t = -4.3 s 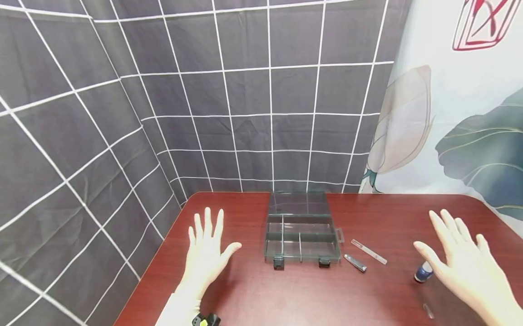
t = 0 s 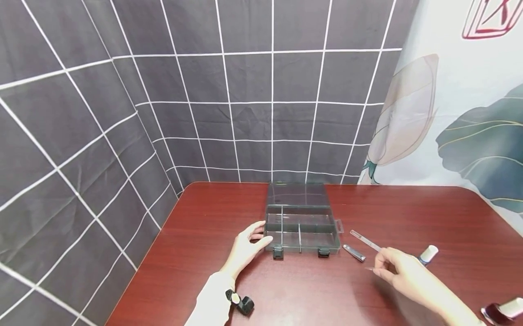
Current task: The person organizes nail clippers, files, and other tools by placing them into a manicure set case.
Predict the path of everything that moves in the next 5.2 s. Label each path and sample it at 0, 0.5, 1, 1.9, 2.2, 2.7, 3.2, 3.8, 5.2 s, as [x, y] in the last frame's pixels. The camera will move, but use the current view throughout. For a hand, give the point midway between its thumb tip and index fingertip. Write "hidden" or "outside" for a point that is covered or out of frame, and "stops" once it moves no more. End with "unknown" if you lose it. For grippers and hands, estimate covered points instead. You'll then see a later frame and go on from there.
clear artificial nail tip: [369, 269] [333, 252] [311, 250] [286, 239] [280, 236] [275, 237] stops
right hand: [382, 272] [344, 255] [323, 252] [297, 240] [291, 239] [284, 237] [289, 240] [300, 247] [330, 272]

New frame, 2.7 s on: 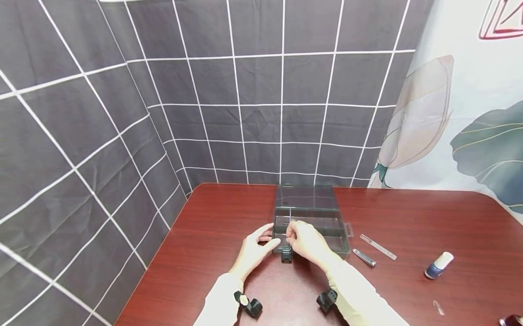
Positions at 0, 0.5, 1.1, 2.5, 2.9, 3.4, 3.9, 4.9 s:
right hand: [293, 240] [297, 242] [309, 250] [340, 276] [348, 282] [362, 290] [374, 299] [426, 310]

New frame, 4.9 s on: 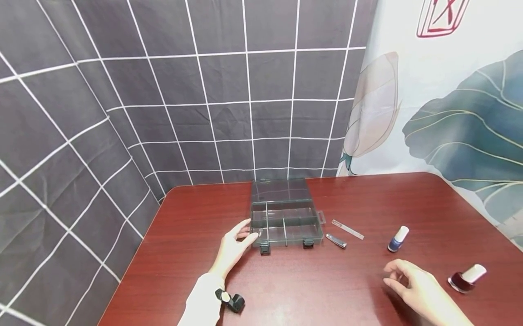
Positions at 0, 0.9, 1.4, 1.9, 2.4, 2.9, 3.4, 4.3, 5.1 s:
clear artificial nail tip: [399, 276] [399, 276] [399, 276] [398, 272] [399, 271] [397, 272] [388, 266] [368, 251] [351, 242]
right hand: [390, 280] [410, 277] [405, 279] [401, 275] [403, 276] [402, 276] [392, 269] [372, 254] [354, 245]

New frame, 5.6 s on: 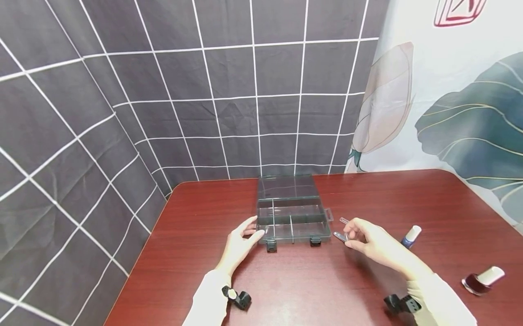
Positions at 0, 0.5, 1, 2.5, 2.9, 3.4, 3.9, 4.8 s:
clear artificial nail tip: [346, 237] [331, 231] [314, 227] [278, 227] [272, 228] [266, 228] [267, 233] hidden
right hand: [351, 239] [335, 235] [318, 230] [280, 229] [274, 230] [270, 229] [278, 228] [302, 231]

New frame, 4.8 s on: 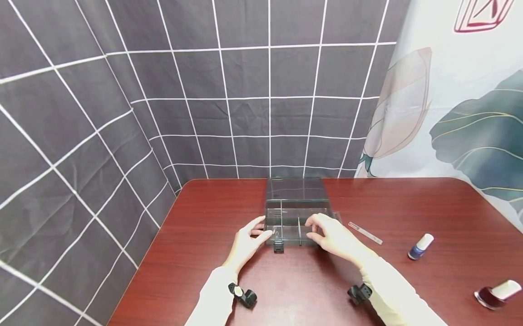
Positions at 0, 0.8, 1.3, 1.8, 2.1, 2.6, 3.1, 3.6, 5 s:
silver nail clipper: [352, 242] [352, 242] [352, 242] [352, 242] [352, 242] [351, 240] [350, 241] [356, 236] [326, 223]
right hand: [311, 232] [334, 236] [349, 242] [360, 245] [363, 246] [362, 248] [363, 246] [368, 240] [339, 229]

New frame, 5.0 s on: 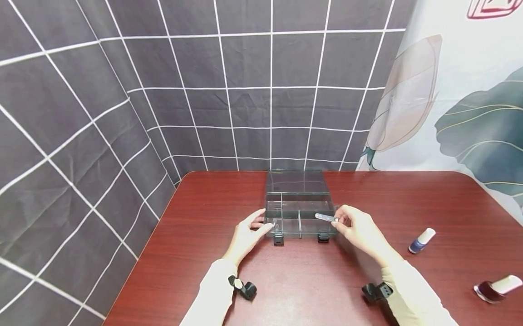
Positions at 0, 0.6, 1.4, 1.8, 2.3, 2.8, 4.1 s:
silver nail clipper: [327, 218] [315, 217] [299, 220] [292, 224] stops
right hand: [340, 223] [327, 222] [309, 224] [300, 224] [302, 223] [310, 223] [346, 227]

